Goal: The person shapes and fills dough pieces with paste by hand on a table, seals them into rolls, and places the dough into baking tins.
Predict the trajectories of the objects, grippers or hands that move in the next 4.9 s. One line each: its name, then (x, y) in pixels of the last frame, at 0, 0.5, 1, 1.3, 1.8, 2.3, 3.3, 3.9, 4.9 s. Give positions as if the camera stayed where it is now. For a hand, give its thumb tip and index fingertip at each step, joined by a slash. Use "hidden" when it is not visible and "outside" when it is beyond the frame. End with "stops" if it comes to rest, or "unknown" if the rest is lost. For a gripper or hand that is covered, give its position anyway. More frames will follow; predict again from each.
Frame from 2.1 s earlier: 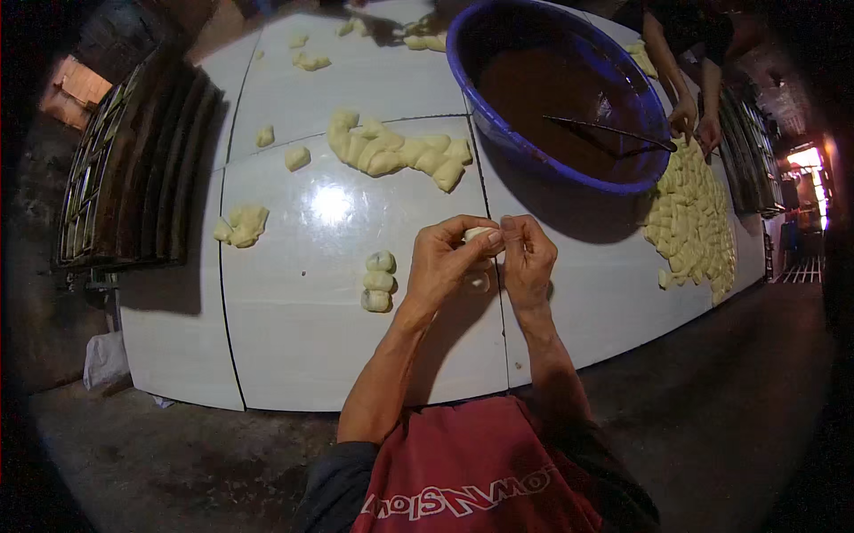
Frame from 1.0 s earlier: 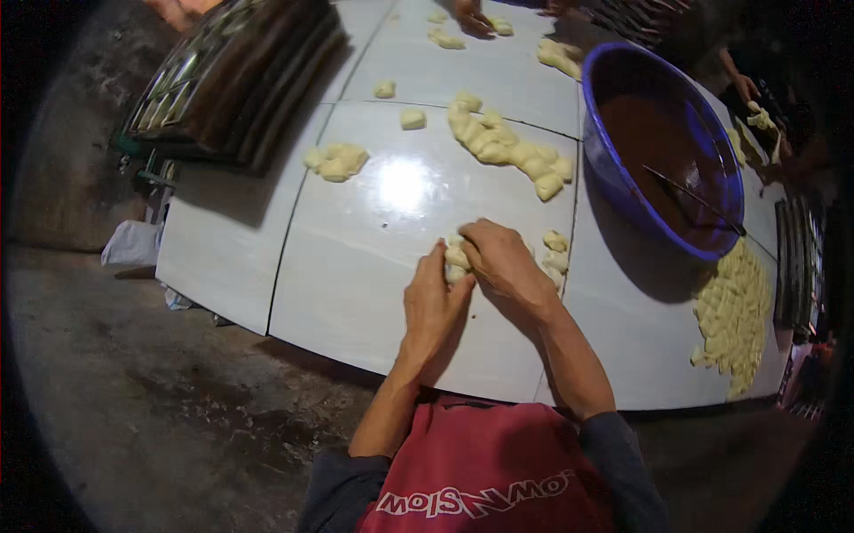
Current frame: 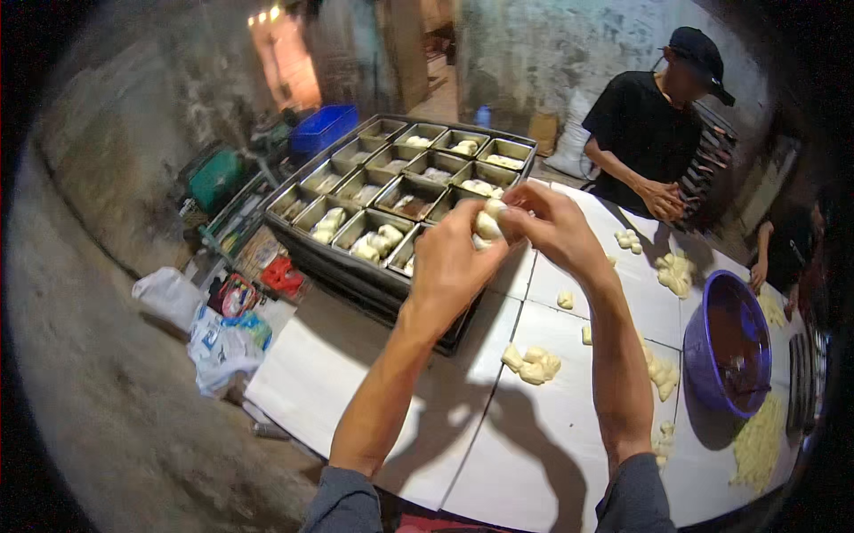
row of three dough rolls: (488, 223) (467, 240) (447, 256) (436, 266) stops
row of three dough rolls: (659, 453) (659, 453) (659, 453) (655, 443) (448, 219) (416, 207) hidden hidden (420, 206)
row of three dough rolls: (666, 445) (666, 445) (666, 445) (666, 445) (666, 445) (666, 445) (666, 445) (666, 445) (631, 437)
left hand: (503, 241)/(481, 212) (460, 217)/(443, 213) (453, 200)/(422, 182) (415, 214)/(398, 192) (354, 368)/(346, 354) (331, 417)/(327, 410) (344, 418)/(340, 410) (377, 418)/(371, 408) (515, 446)/(511, 434)
right hand: (504, 216)/(502, 210) (472, 194)/(475, 187) (631, 445)/(659, 438) (645, 446)/(656, 441) (473, 229)/(484, 230) (432, 195)/(438, 195) (415, 203)/(422, 202) (651, 441)/(682, 434) (625, 427)/(628, 422)

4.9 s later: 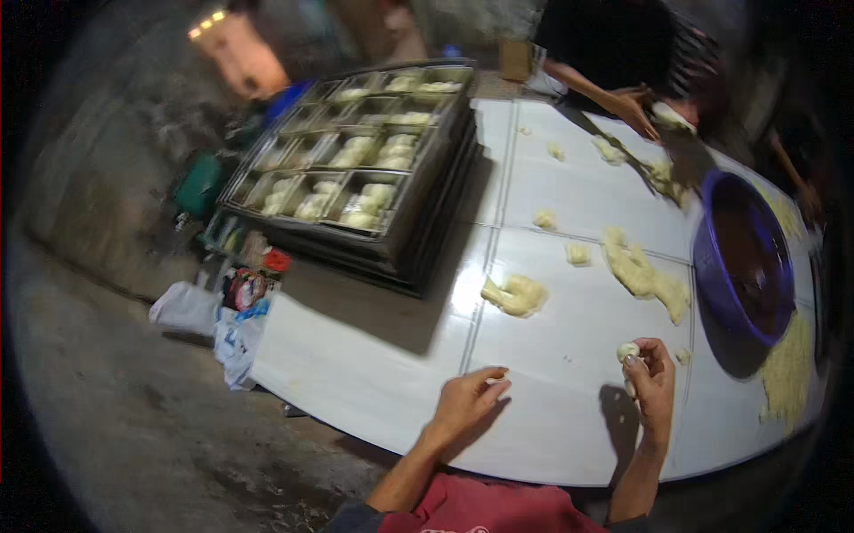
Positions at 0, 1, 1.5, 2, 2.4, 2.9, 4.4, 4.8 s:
row of three dough rolls: (630, 368) (249, 194) stops
piece of pale dough: (526, 289) (526, 289) (526, 289) (526, 289) (525, 295) (588, 337) (644, 382) (629, 381)
piece of pale dough: (526, 304) (526, 304) (526, 304) (526, 304) (526, 304) (566, 333) hidden (583, 341)
piece of pale dough: (510, 305) (510, 305) (510, 305) (510, 305) (510, 305) (522, 319) (535, 327) (535, 327)
left hand: (502, 386)/(499, 373) (282, 336)/(281, 332) (259, 204)/(247, 201) (230, 190)/(225, 182) (458, 329)/(460, 311) (527, 310)/(535, 301) (585, 358)/(592, 348) (618, 383)/(613, 369)
right hand: (622, 355)/(627, 348) (257, 176)/(262, 173) (249, 170)/(255, 166) (548, 260)/(566, 254) (526, 302)/(539, 298) (584, 339)/(575, 328) (637, 376)/(635, 368) (630, 382)/(625, 370)

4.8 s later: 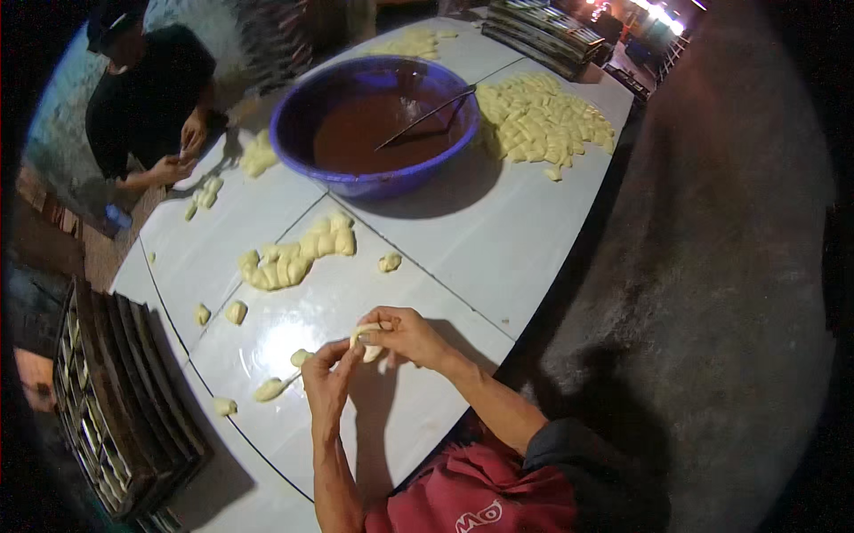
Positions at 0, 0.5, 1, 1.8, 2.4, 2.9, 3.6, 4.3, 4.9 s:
piece of pale dough: (367, 340) (393, 292) (398, 154) (383, 203) (321, 334) (323, 355) (364, 387) (367, 374) (367, 374)
piece of pale dough: (302, 358) (302, 358) (302, 358) (302, 358) (302, 358) (302, 358) (302, 358) (324, 326) (360, 325)
left hand: (362, 350)/(354, 341) (413, 298)/(365, 256) (384, 300)/(373, 284) (380, 268)/(385, 257) (325, 339)/(326, 328) (320, 359)/(325, 343) (356, 387)/(345, 376) (293, 377)/(279, 363) (362, 342)/(336, 318)
right hand: (366, 341)/(358, 334) (394, 282)/(391, 272) (403, 158)/(403, 159) (372, 170)/(376, 177) (340, 343)/(329, 329) (332, 365)/(323, 351) (365, 384)/(367, 374) (324, 311)/(321, 316) (373, 325)/(374, 311)

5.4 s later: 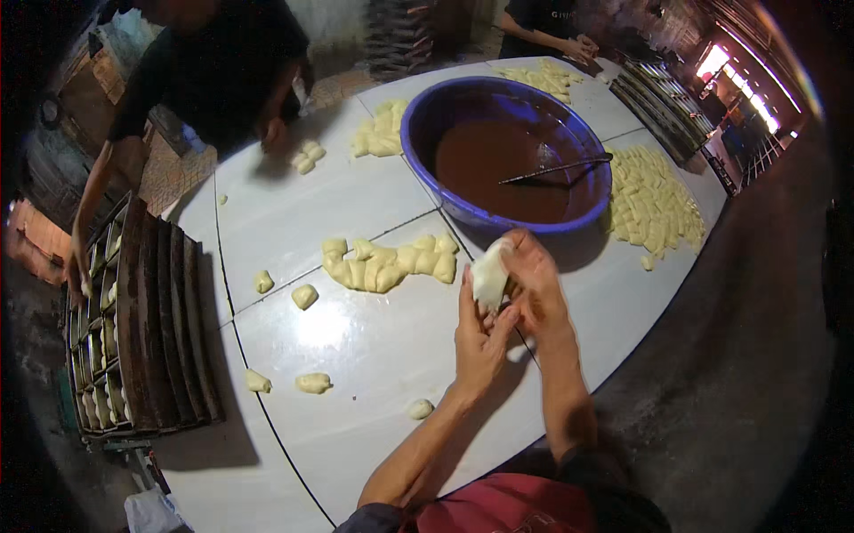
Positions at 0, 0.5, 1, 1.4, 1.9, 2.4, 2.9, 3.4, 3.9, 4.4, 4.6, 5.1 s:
piece of pale dough: (490, 277) (487, 206) (478, 256) (414, 311) (394, 346) (397, 361) (408, 396) stops
piece of pale dough: (314, 382) (314, 382) (314, 382) (314, 382) (314, 382) (314, 382) (314, 382) (307, 384) (338, 390) (409, 364) (497, 236) (499, 196)
piece of pale dough: (258, 381) (258, 381) (258, 381) (258, 381) (258, 381) (258, 381) (258, 381) (285, 398) (284, 408) stops
left hand: (503, 314)/(465, 274) (454, 326)/(448, 314) (465, 272)/(481, 262) (408, 315)/(410, 302) (387, 329)/(394, 319) (401, 362)/(404, 344) (342, 391)/(325, 374) (281, 404)/(272, 390) (334, 401)/(332, 389) (447, 375)/(401, 318) (441, 355)/(415, 320) (414, 355)/(411, 342)
right hand: (501, 249)/(500, 246) (487, 209)/(489, 207) (483, 220)/(480, 220) (423, 331)/(420, 298) (407, 356)/(397, 336) (406, 343)/(410, 341) (422, 394)/(420, 381) (317, 386)/(310, 368) (339, 395)/(340, 379) (421, 344)/(417, 336) (505, 215)/(503, 209) (494, 196)/(496, 199)

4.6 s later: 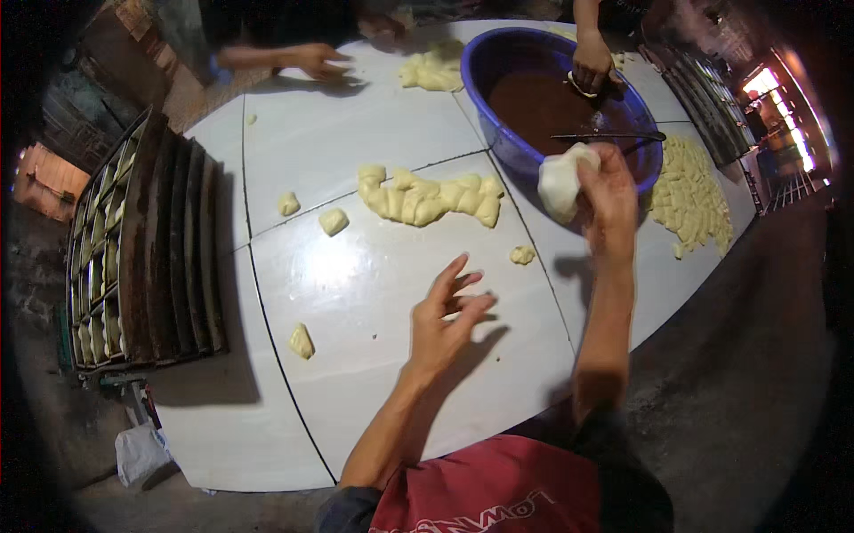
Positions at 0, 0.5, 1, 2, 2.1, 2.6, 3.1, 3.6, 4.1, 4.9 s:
piece of pale dough: (442, 355) (442, 355) (442, 355) (442, 355) (442, 355) (442, 355) (442, 355) (442, 355) (435, 354) (110, 382)
piece of pale dough: (439, 335) (439, 335) (439, 335) (439, 335) (439, 335) (439, 335) (439, 335) (439, 335) (433, 334) (111, 349)
piece of pale dough: (564, 183) (556, 150) (550, 137) (313, 326) (309, 322) (319, 331) (355, 341) (432, 312) (427, 320) (102, 329)
left hand: (484, 298)/(459, 258) (454, 295)/(450, 281) (461, 297)/(458, 284) (316, 332)/(313, 318) (312, 331)/(308, 315) (322, 331)/(327, 319) (362, 334)/(371, 324) (423, 349)/(401, 316) (443, 368)/(403, 323) (250, 423)/(246, 409)
right hand: (576, 163)/(571, 158) (552, 149)/(552, 153) (535, 121)/(538, 122) (333, 338)/(319, 316) (327, 329)/(320, 317) (342, 349)/(326, 326) (360, 324)/(374, 321) (442, 304)/(438, 289) (433, 334)/(432, 300) (120, 352)/(114, 303)

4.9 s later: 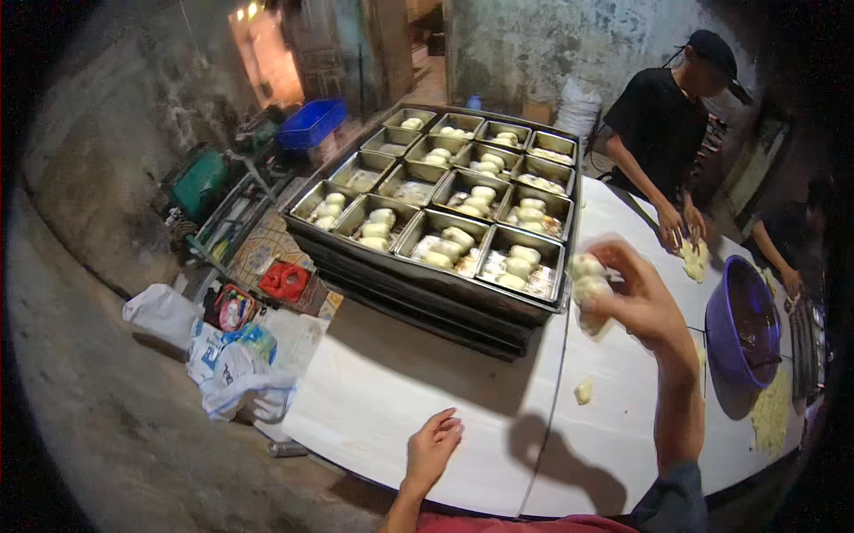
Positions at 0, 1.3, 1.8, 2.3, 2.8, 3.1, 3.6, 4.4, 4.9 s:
piece of pale dough: (583, 392) (583, 392) (590, 396) (628, 408) (677, 402) (747, 356) (740, 350) (634, 390) (610, 401)
left hand: (460, 429)/(454, 413) (398, 424)/(398, 416) (565, 413)/(556, 401) (624, 407)/(622, 395) (684, 417)/(671, 374) (648, 420)/(646, 401) (630, 413)/(626, 408) (616, 386)/(617, 386) (614, 380)/(608, 379)
right hand: (584, 299)/(582, 256) (615, 247)/(616, 241) (591, 402)/(593, 391) (628, 407)/(628, 401) (687, 396)/(683, 389) (751, 350)/(749, 347) (734, 349)/(734, 353) (638, 399)/(645, 377) (615, 399)/(611, 390)

